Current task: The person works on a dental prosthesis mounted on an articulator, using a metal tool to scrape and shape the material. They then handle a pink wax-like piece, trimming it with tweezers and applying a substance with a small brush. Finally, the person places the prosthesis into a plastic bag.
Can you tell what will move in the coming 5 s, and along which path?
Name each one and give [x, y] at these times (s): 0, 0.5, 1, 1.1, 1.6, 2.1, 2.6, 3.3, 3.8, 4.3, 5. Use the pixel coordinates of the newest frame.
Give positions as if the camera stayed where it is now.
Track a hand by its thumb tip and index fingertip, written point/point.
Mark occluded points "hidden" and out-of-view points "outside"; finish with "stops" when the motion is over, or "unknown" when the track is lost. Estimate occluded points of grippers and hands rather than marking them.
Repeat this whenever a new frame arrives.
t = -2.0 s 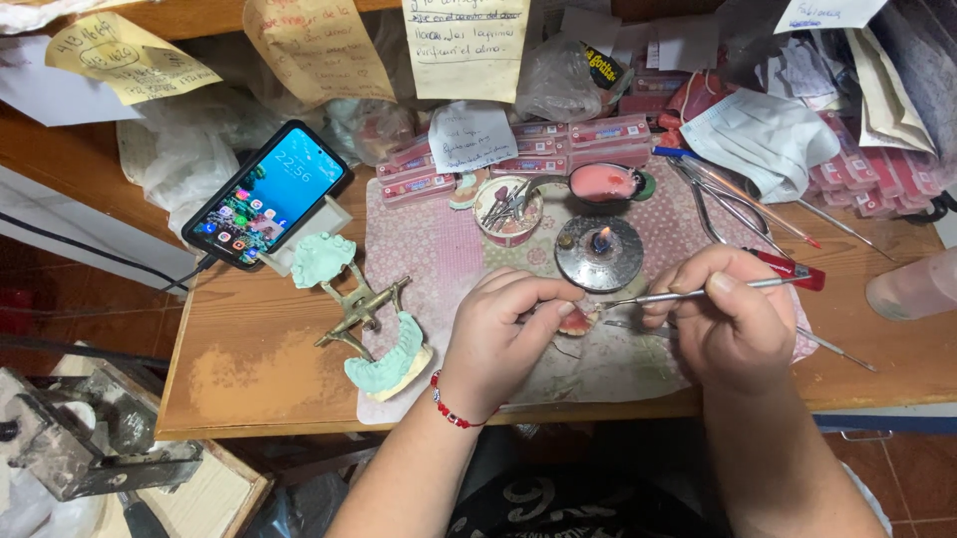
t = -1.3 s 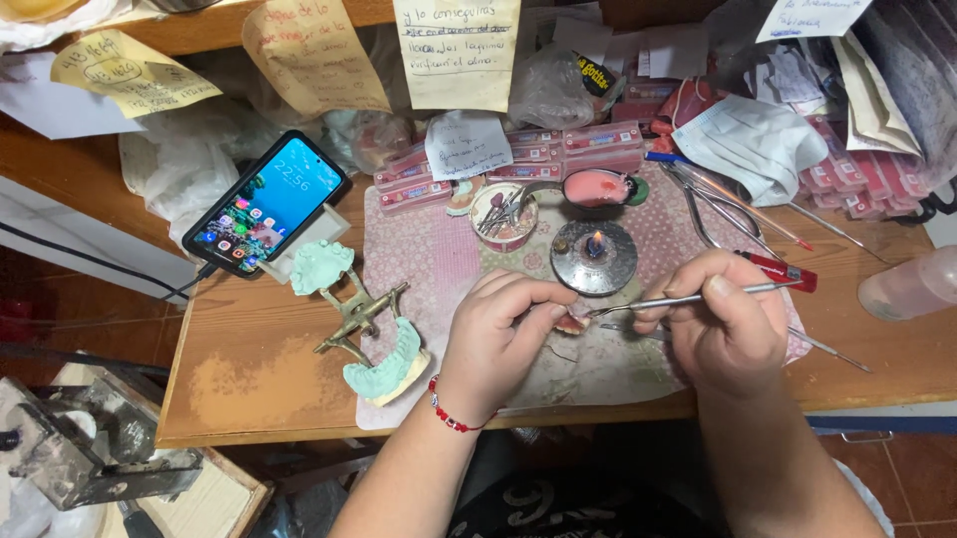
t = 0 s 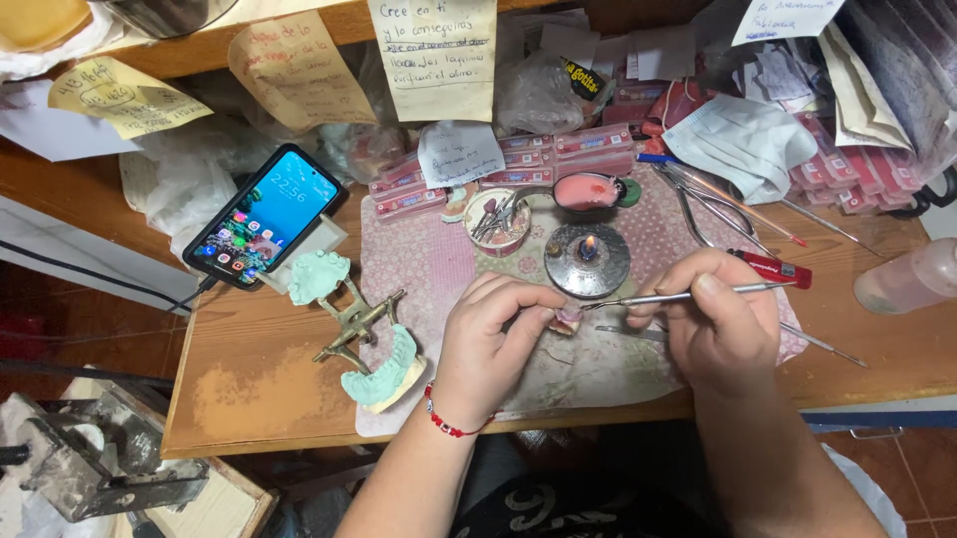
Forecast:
metal wax carving tool: [682, 296] [691, 258] [684, 259] [681, 259] [680, 261] [678, 314] [670, 318] [733, 291] [681, 290] [666, 301] [666, 301]
pink wax denture: [565, 320] [544, 296] [538, 292] [538, 291] [532, 287] [531, 284] [539, 290] [538, 296] [544, 380] [384, 445] [275, 273]
left hand: [550, 305]/[560, 305] [527, 292]/[545, 277] [536, 294]/[535, 282] [534, 294]/[532, 282] [532, 289]/[537, 282] [532, 294]/[539, 291] [539, 301]/[541, 302] [540, 308]/[545, 303] [553, 395]/[557, 378] [394, 452]/[378, 441] [259, 301]/[221, 260]
right hand: [695, 286]/[665, 293] [677, 246]/[651, 243] [677, 247]/[651, 245] [678, 246]/[652, 244] [671, 251]/[648, 247] [674, 317]/[654, 309] [662, 325]/[647, 315] [723, 308]/[702, 281] [693, 298]/[684, 279] [526, 389]/[521, 380] [283, 266]/[284, 251]

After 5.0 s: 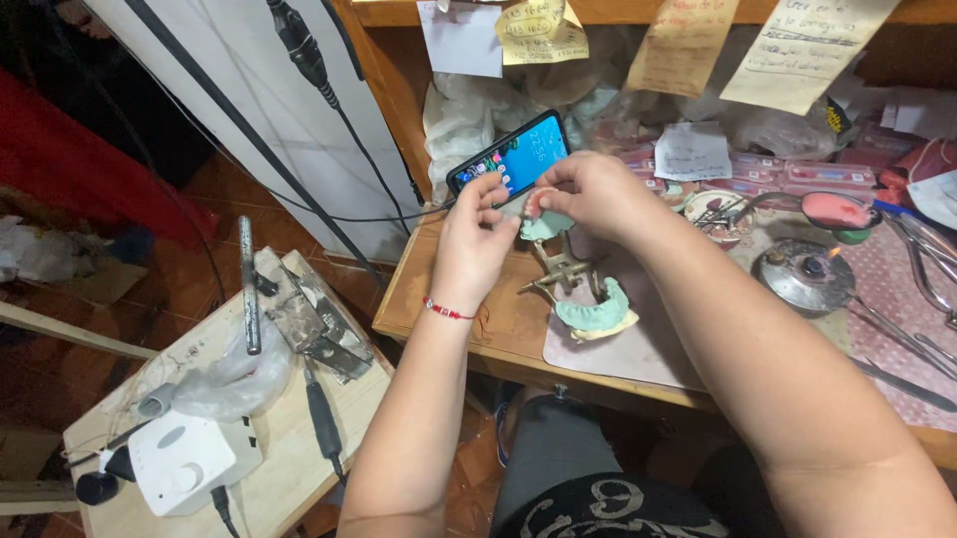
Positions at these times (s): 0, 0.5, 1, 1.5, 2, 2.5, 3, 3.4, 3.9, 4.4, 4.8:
pink wax denture: [532, 205] [541, 208] [547, 213] [599, 282] [609, 321] [362, 386] [360, 425] [592, 310] [628, 322] [666, 324] [666, 324]
brass articulator with green dental casts: [568, 272] [568, 272] [570, 273] [593, 301] [595, 315] [397, 371] [385, 379] [574, 298] [593, 299] [580, 290] [580, 290]
left hand: [516, 222]/[499, 181] [521, 222]/[508, 196] [533, 188]/[538, 202] [602, 301]/[592, 251] [610, 380]/[613, 279] [440, 436]/[364, 333] [430, 433]/[342, 356] [579, 337]/[602, 269] [601, 357]/[633, 286] [680, 137]/[658, 86] [697, 87]/[655, 46]
right hand: [541, 201]/[541, 190] [542, 215]/[543, 205] [603, 337]/[626, 267] [603, 351]/[628, 272] [606, 367]/[636, 277] [547, 341]/[558, 277] [388, 439]/[360, 405] [552, 454]/[540, 443] [793, 370]/[782, 358] [830, 376]/[820, 355] [832, 379]/[820, 362]

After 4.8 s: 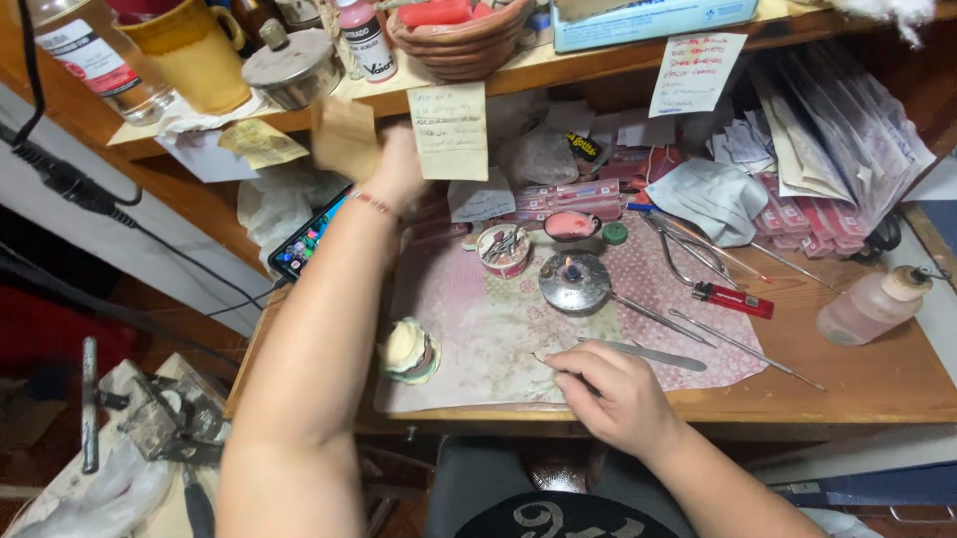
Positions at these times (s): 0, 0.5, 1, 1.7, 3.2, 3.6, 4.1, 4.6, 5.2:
brass articulator with green dental casts: [407, 350] [407, 350] [407, 350] [407, 350] [407, 350] [407, 350] [407, 350] [391, 338] [393, 338]
translucent plastic bag: hidden [277, 471] outside [281, 525] outside outside [216, 498] [243, 469] [234, 455]
left hand: [437, 154]/[406, 125] outside/[257, 533] outside outside outside outside outside/[89, 523] [150, 517]/[129, 478] [146, 498]/[128, 464]
right hand: [558, 376]/[550, 363] [432, 463]/[398, 422] [296, 492]/[292, 490] [240, 536]/outside outside/[373, 529] outside [418, 407]/[367, 323] [415, 388]/[387, 319] [420, 389]/[389, 319]

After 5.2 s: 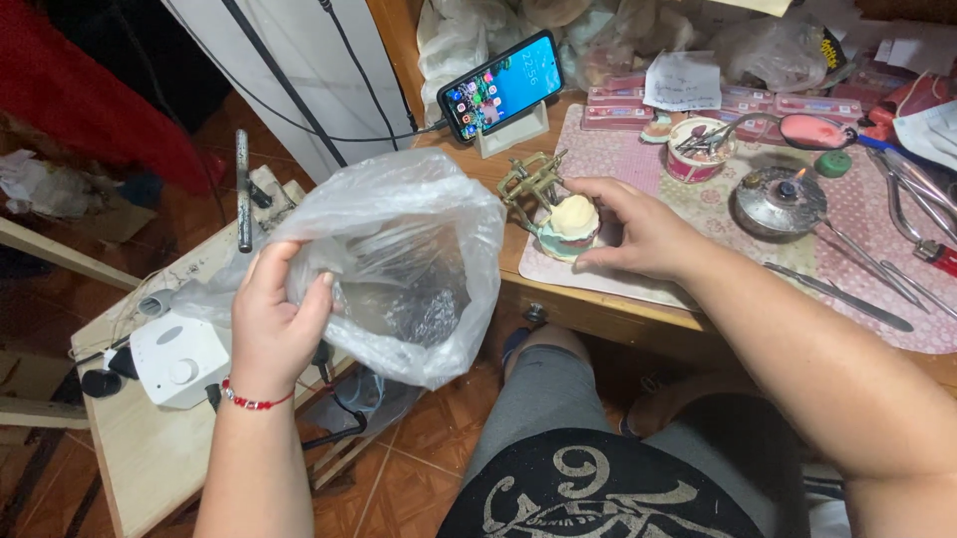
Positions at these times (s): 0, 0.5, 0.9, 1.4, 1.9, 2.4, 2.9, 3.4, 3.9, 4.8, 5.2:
brass articulator with green dental casts: [555, 209] [555, 208] [552, 207] [560, 209] [568, 215] [602, 230] [634, 226] stops
translucent plastic bag: [395, 269] [401, 241] [400, 223] [442, 205] [457, 203] [451, 197] stops
left hand: [322, 278]/[313, 240] [340, 256]/[326, 218] [342, 245]/[325, 198] [406, 251]/[399, 200] [431, 251]/[424, 210] [592, 295]/[588, 242] [642, 282]/[640, 227] [648, 278]/[645, 229] [647, 275]/[654, 233] stops
right hand: [578, 266]/[570, 184] [575, 259]/[570, 185] [569, 272]/[564, 172] [566, 268]/[561, 182] [574, 279]/[567, 201] [591, 294]/[606, 211] [652, 285]/[650, 220] [660, 273]/[652, 222] stops

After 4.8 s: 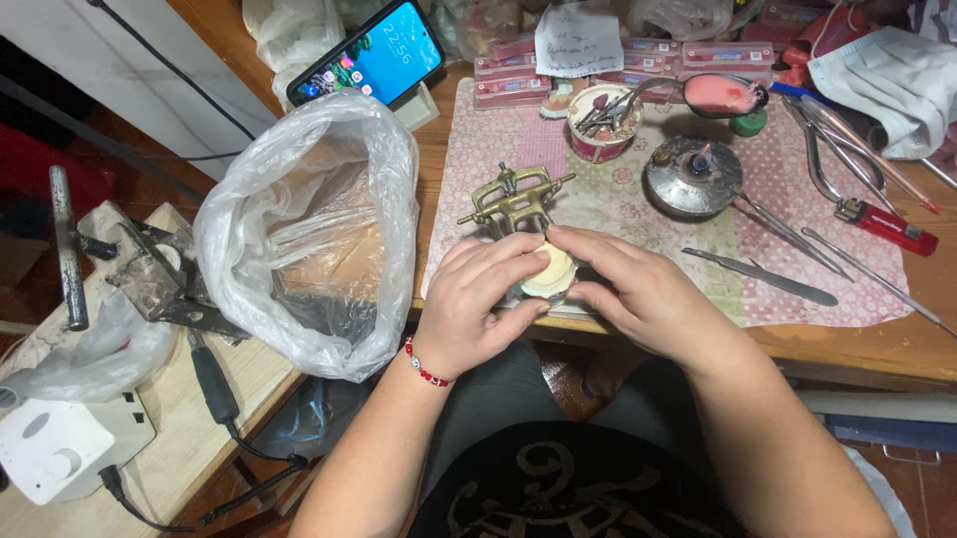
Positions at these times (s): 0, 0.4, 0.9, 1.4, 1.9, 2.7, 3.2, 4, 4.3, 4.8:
pink wax denture: hidden hidden hidden [549, 254] [550, 235] [574, 285] [557, 329] [559, 311] [520, 327] [459, 373]
brass articulator with green dental casts: [531, 241] [532, 241] [535, 240] [545, 245] [581, 281] [607, 314] [555, 306] [514, 301] [473, 312] [386, 367]
translucent plastic bag: [311, 236] [311, 236] [311, 236] [311, 236] [311, 236] [311, 236] [311, 236] [311, 236] [314, 251] [350, 253]
left hand: [550, 299]/[550, 255] [550, 299]/[553, 251] [553, 298]/[568, 253] [544, 265]/[548, 197] [532, 253]/[547, 182] [564, 304]/[573, 230] [560, 346]/[564, 285] [362, 319]/[335, 272] [266, 291]/[236, 253] [279, 325]/[294, 254]
right hand: [569, 290]/[551, 234] [569, 289]/[551, 233] [569, 290]/[560, 219] [543, 324]/[580, 190] [578, 355]/[669, 159] [602, 369]/[678, 173] [564, 375]/[564, 240] [548, 359]/[561, 252] [510, 370]/[513, 268] [458, 414]/[441, 311]

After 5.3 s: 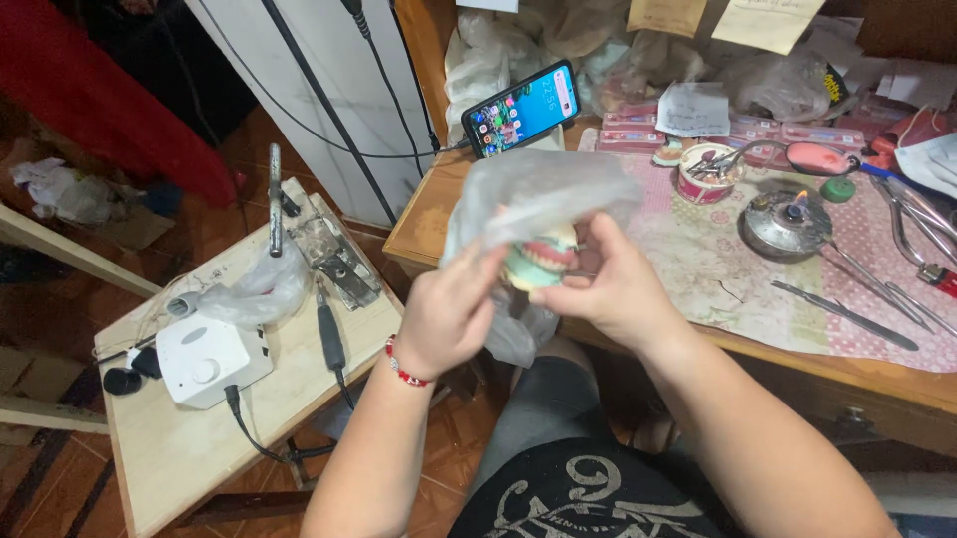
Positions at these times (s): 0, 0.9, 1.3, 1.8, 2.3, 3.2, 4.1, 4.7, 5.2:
brass articulator with green dental casts: [538, 247] [546, 234] [546, 219] stops
translucent plastic bag: [531, 224] [522, 242] [535, 242] [553, 233] [571, 234] [568, 231] [546, 238] [550, 256] [529, 261]
white handwritten paper note: [692, 111] [692, 111] [692, 111] [688, 99] [646, 136] hidden hidden [541, 178] [541, 178]
left hand: [489, 289]/[512, 252] [473, 324]/[462, 303] [474, 263]/[457, 242] [462, 225]/[465, 191] [510, 208]/[507, 208] [517, 197]/[536, 185] [473, 275]/[492, 262] [453, 322]/[460, 308] [436, 249]/[443, 276]
right hand: [520, 298]/[543, 222] [535, 262]/[560, 240] [614, 308]/[602, 234] [644, 143]/[656, 143] [662, 147]/[670, 114] [547, 244]/[521, 244] [587, 234]/[600, 230] [643, 254]/[652, 254] [558, 356]/[570, 351]

